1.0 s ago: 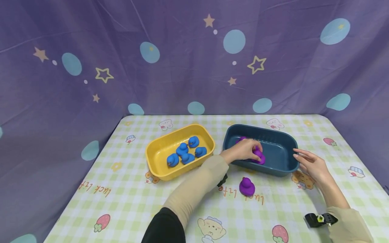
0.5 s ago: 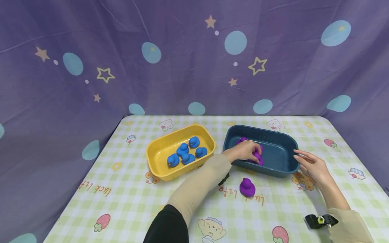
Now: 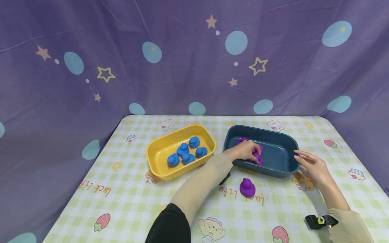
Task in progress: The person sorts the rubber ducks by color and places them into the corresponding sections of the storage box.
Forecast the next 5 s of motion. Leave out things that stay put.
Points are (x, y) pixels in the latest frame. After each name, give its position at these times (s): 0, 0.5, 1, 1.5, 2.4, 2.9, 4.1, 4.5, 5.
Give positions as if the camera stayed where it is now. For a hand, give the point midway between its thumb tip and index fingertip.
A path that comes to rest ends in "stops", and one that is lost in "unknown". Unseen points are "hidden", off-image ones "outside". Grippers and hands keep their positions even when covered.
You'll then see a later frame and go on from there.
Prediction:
left hand: (255, 159) (254, 158) (252, 155) (250, 153) (249, 159) (249, 168) (246, 183) stops

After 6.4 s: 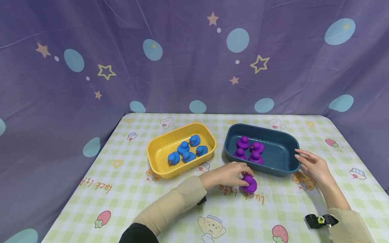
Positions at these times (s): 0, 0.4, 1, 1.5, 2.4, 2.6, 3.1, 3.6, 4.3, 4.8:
purple rubber duck: (249, 184) (252, 182) (257, 178) (263, 174) (271, 158) (273, 156) (274, 154) (274, 154) (272, 157) (272, 158)
left hand: (247, 181) (249, 180) (254, 176) (259, 172) (268, 156) (270, 153) (271, 152) (271, 151) (270, 154) (270, 156)

